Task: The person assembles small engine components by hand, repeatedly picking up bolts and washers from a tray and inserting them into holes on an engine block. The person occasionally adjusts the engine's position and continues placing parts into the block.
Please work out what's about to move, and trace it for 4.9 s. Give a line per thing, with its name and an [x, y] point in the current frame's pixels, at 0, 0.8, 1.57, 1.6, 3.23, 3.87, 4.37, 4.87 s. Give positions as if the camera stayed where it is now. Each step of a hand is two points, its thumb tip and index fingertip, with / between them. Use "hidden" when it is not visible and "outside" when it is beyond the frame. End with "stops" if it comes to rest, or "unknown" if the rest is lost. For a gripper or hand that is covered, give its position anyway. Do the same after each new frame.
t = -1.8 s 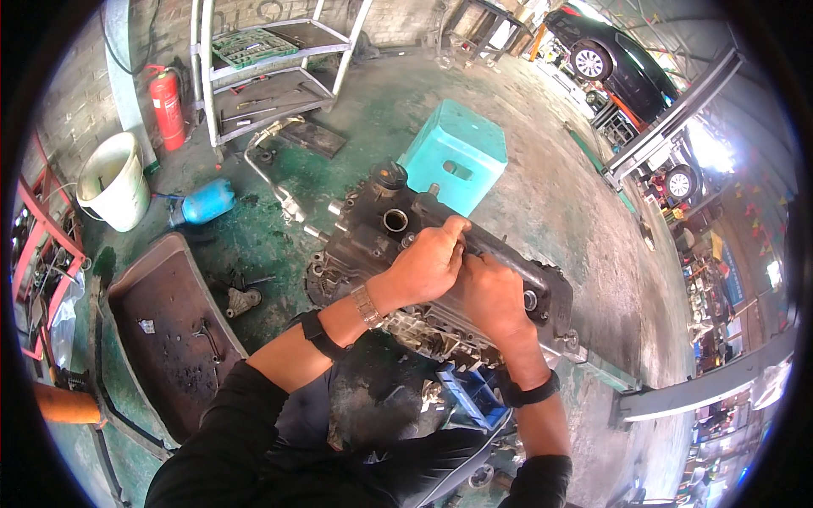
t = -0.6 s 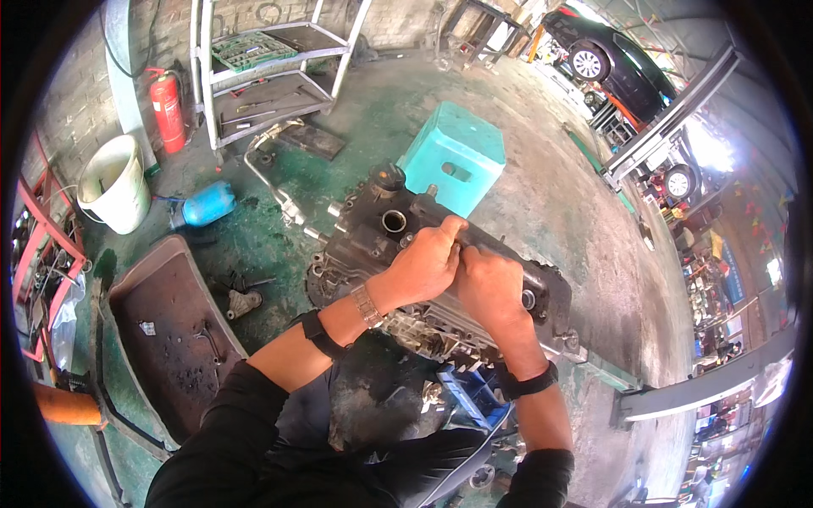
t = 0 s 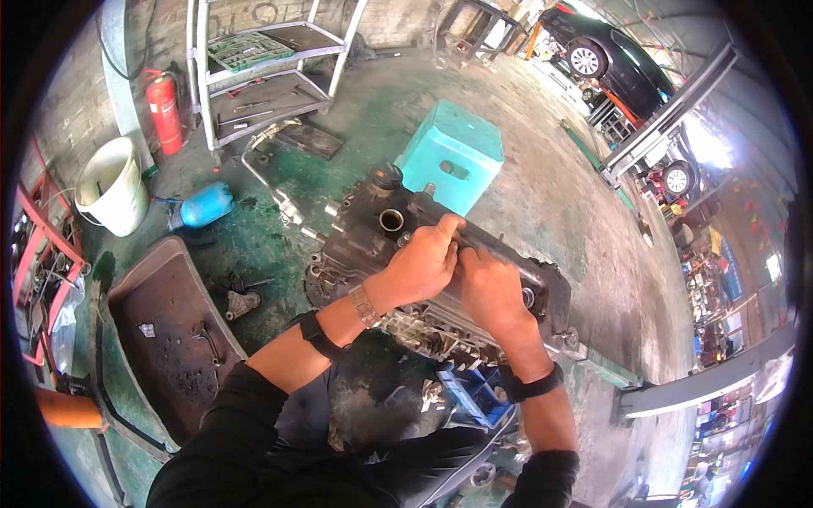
left hand: [455, 243]/[460, 224] [450, 246]/[458, 225] [445, 263]/[457, 245] [437, 270]/[450, 253] [223, 412]/[222, 410] [205, 384]/[199, 387] [202, 349]/[200, 348] [306, 217]/[303, 204]
right hand: [470, 271]/[468, 268] [462, 272]/[465, 266] [494, 278]/[496, 266] [495, 277]/[497, 265] [544, 286]/[552, 276] [560, 301]/[562, 281] [514, 291]/[508, 274] [486, 288]/[485, 269]

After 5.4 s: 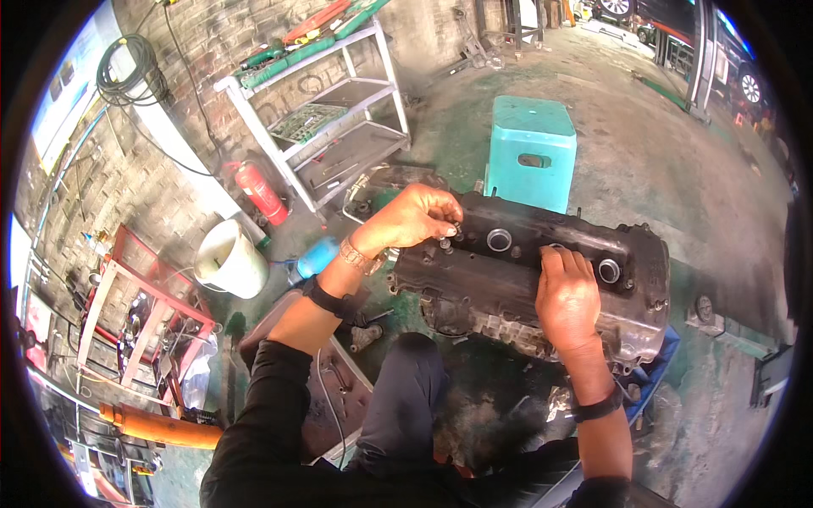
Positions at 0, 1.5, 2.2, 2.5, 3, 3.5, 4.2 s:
left hand: [452, 232]/[459, 222] [455, 240]/[462, 228] [461, 235]/[470, 211] [457, 236]/[466, 206] stops
right hand: [548, 267]/[546, 250] [548, 268]/[545, 250] [495, 242]/[491, 229] [474, 241]/[468, 227] [467, 238]/[469, 239] stops

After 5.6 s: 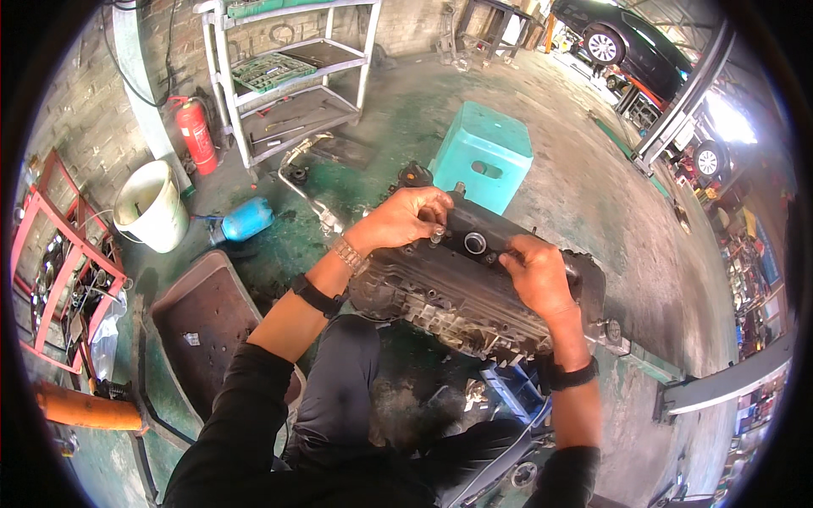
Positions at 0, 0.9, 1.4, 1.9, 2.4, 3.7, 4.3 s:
small dark bolt: [506, 255] hidden hidden hidden hidden [488, 280] [421, 283]
left hand: [439, 229]/[451, 210] [438, 224]/[451, 208] [432, 217]/[445, 209] [432, 215]/[446, 201] [427, 216]/[441, 201] [474, 290]/[484, 274] [416, 289]/[418, 278]
right hand: [507, 258]/[509, 246] [493, 257]/[508, 258] [489, 258]/[499, 258] [480, 250]/[495, 258] [483, 255]/[491, 254] [496, 294]/[496, 274] [503, 288]/[507, 267]

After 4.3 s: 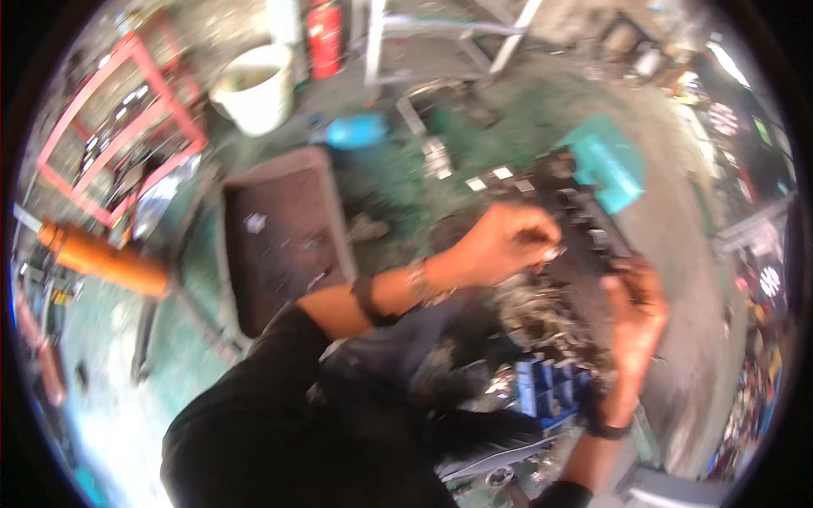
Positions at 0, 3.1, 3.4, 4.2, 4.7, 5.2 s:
small dark bolt: hidden [328, 229] [355, 213] [574, 267] [608, 281] [611, 263]
left hand: [551, 254]/[555, 245] [323, 229]/[332, 230] [347, 214]/[357, 208] [570, 265]/[575, 263] [602, 272]/[602, 271] [584, 184]/[587, 184]
right hand: [609, 287]/[619, 271] [646, 288]/[652, 277] [626, 274]/[635, 271] [580, 279]/[592, 259] [609, 290]/[615, 281] [607, 267]/[611, 256]

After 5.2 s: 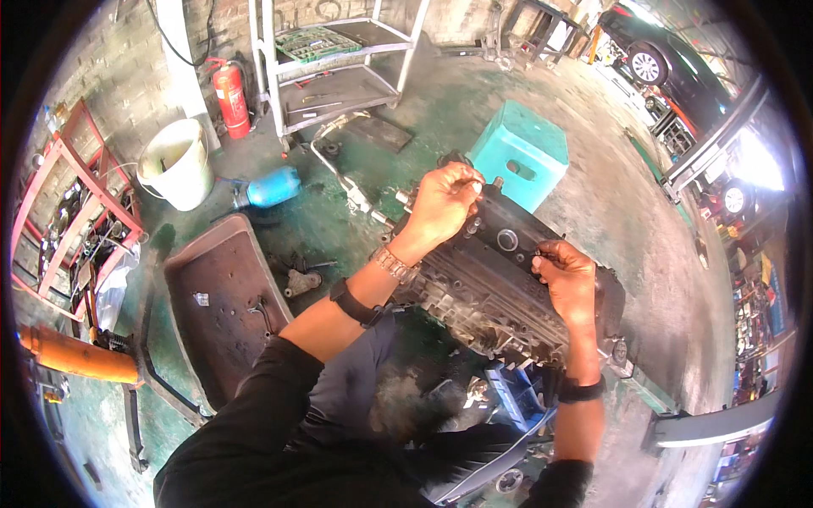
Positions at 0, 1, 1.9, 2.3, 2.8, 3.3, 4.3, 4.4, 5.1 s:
small dark bolt: [537, 257] [530, 258] [530, 260] [530, 261] [530, 261] [525, 258] [515, 252] [514, 251] [521, 255]
left hand: [479, 187]/[482, 185] [478, 195]/[483, 192] [476, 195]/[481, 192] [477, 195]/[480, 192] [478, 194]/[481, 191] [476, 195]/[481, 192] [456, 222]/[477, 211] stops

